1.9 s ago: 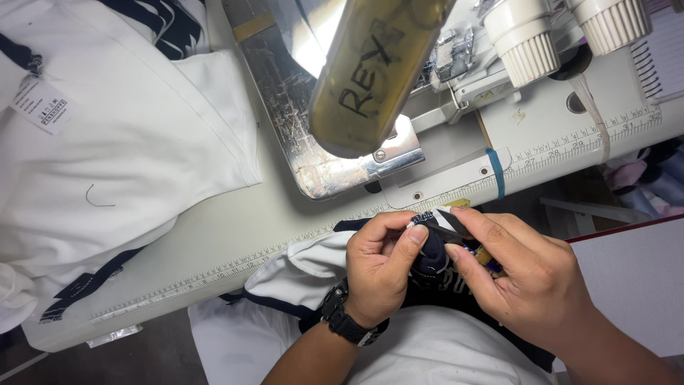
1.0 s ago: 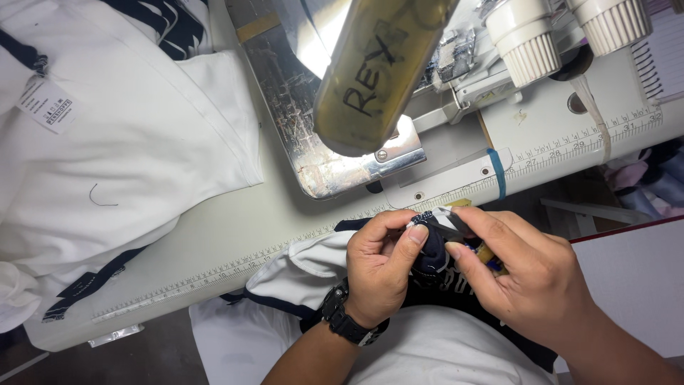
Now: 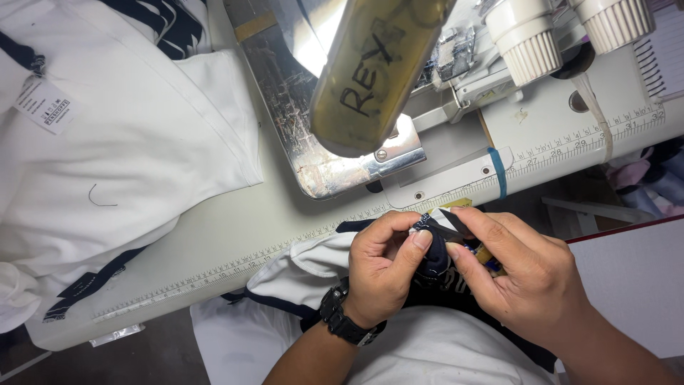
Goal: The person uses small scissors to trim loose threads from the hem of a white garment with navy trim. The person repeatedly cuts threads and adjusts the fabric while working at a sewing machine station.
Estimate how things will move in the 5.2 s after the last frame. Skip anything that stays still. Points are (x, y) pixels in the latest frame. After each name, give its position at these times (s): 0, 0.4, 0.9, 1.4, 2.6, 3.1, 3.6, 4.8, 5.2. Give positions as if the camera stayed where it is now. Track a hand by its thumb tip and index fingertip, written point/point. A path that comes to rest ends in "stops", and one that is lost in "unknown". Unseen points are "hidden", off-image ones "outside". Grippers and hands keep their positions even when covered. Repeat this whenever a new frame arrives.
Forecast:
small black thread snips: (463, 235) (464, 237) (465, 238) (464, 238) (464, 240) (463, 240) (449, 236) (443, 237) (461, 238)
right hand: (455, 244)/(455, 213) (457, 247)/(458, 216) (459, 245)/(460, 215) (457, 245)/(459, 215) (456, 248)/(459, 216) (456, 248)/(459, 217) (451, 247)/(445, 218) (450, 245)/(441, 222) (454, 243)/(459, 214)

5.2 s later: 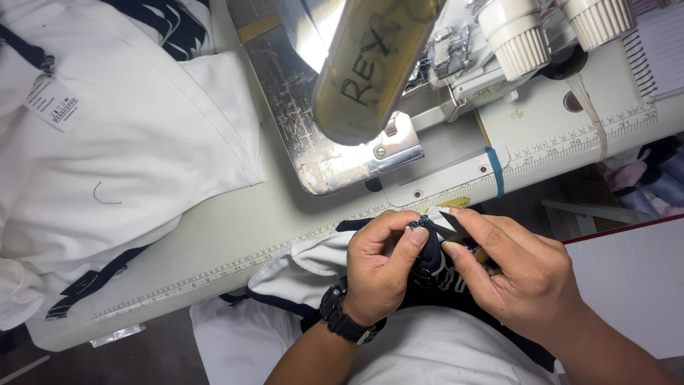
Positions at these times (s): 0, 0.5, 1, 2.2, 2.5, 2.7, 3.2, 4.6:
small black thread snips: (460, 234) (461, 232) (461, 237) (488, 225) (470, 230) (522, 144) (466, 235) (533, 136)
left hand: (420, 232)/(423, 224) (427, 233)/(430, 225) (421, 233)/(423, 223) (430, 238)/(432, 230) (431, 240)/(431, 236) (423, 238)/(426, 234) (436, 247)/(428, 237) (422, 240)/(422, 237)
right hand: (453, 239)/(457, 211) (454, 237)/(455, 210) (455, 245)/(459, 214) (453, 239)/(457, 211) (443, 228)/(453, 235) (502, 142)/(512, 164) (446, 230)/(439, 233) (521, 125)/(529, 129)

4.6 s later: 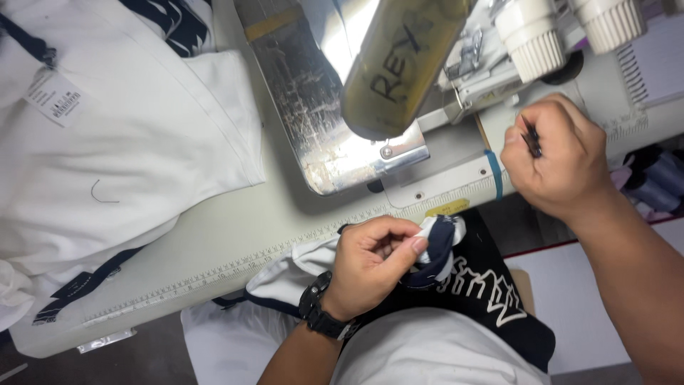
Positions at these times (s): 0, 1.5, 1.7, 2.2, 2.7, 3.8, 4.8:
small black thread snips: (531, 141) (479, 233) (472, 235) (488, 238) (508, 171) (485, 224) (468, 238)
left hand: (424, 241)/(423, 238) (443, 243)/(437, 245) (440, 249)/(433, 254) (433, 244)/(429, 253) (436, 254)/(430, 261) (435, 251)/(428, 256) (421, 236)/(422, 235)
right hand: (519, 130)/(527, 134) (452, 232)/(460, 241) (452, 236)/(457, 240) (459, 241)/(452, 231) (493, 168)/(493, 166) (451, 242)/(453, 237) (459, 253)/(455, 212)

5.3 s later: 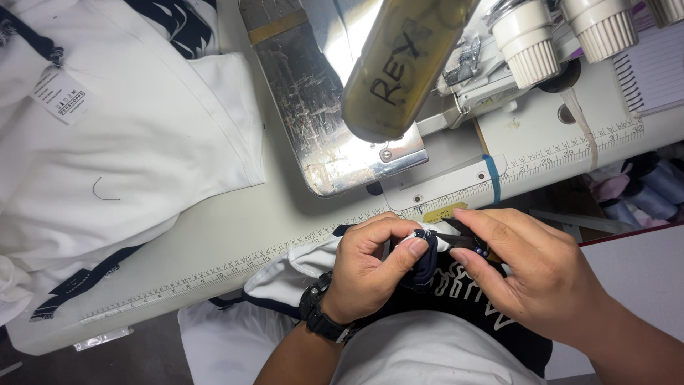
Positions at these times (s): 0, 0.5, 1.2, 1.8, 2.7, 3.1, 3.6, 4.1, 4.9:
small black thread snips: (467, 240) (469, 242) (481, 258) (494, 225) (468, 243) (483, 217) (471, 236) (518, 152) (465, 230)
left hand: (420, 240)/(425, 238) (429, 247)/(433, 245) (444, 257)/(435, 254) (427, 256)/(430, 249) (422, 252)/(425, 249) (424, 254)/(423, 255) (435, 260)/(420, 241) (425, 250)/(424, 242) (410, 221)/(417, 236)
right hand: (458, 251)/(459, 214) (456, 252)/(457, 215) (459, 252)/(455, 253) (478, 229)/(470, 219) (458, 257)/(453, 218) (479, 239)/(464, 199) (433, 245)/(446, 256) (490, 147)/(499, 158) (433, 230)/(433, 241)

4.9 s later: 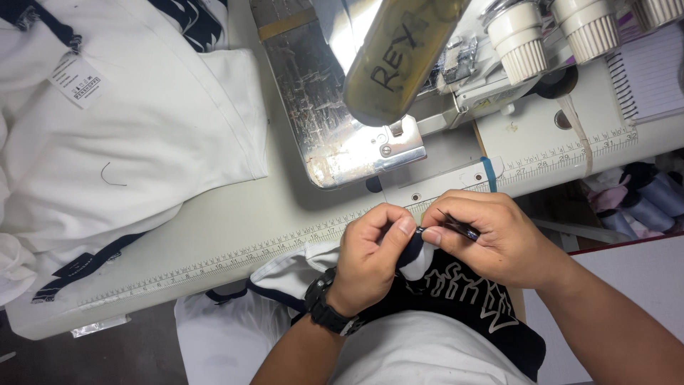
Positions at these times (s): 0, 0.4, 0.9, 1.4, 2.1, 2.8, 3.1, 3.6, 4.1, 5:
small black thread snips: (461, 227) (468, 215) (457, 235) (457, 237) (483, 230) (480, 173) (468, 195) (454, 246) (474, 200) (464, 243)
left hand: (408, 218)/(414, 233) (426, 234)/(428, 233) (422, 234)/(423, 229) (423, 236)/(422, 233) (421, 237)/(422, 237) (414, 238)/(417, 237) (411, 234)/(413, 230) (417, 240)/(419, 239) stops
right hand: (429, 226)/(429, 237) (436, 214)/(435, 233) (446, 247)/(447, 212) (448, 246)/(448, 213) (452, 239)/(454, 202) (482, 169)/(483, 162) (445, 212)/(449, 163) (442, 242)/(430, 234) (466, 195)/(463, 199) (437, 246)/(436, 235)

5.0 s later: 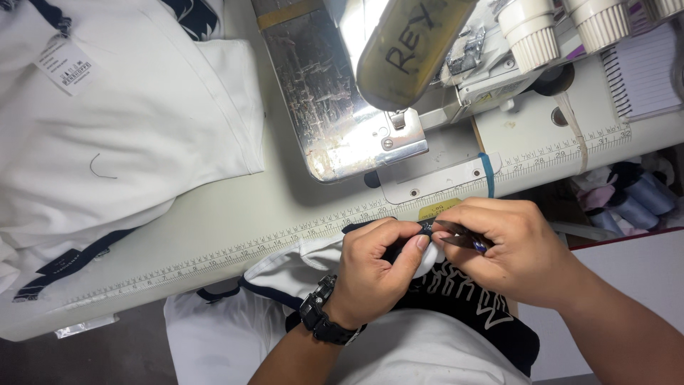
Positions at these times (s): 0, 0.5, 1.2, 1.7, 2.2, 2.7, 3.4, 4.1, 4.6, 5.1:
small black thread snips: (464, 237) (463, 235) (489, 184) (448, 223) (436, 240) (471, 170) (446, 227) (440, 227) (433, 227) (424, 220)
left hand: (422, 238)/(423, 235) (429, 241)/(430, 242) (416, 234)/(418, 241) (420, 236)/(421, 241) (415, 236)/(419, 241) (413, 230)/(415, 232) (410, 228)/(415, 227) (402, 228)/(407, 230) (397, 223)/(402, 229) (397, 219)/(401, 226)
right hand: (437, 241)/(436, 230) (445, 240)/(442, 240) (479, 182)/(486, 194) (433, 228)/(437, 230) (426, 240)/(431, 229) (453, 169)/(446, 148) (443, 238)/(442, 209) (432, 241)/(431, 210) (423, 240)/(422, 209) (423, 231)/(417, 208)

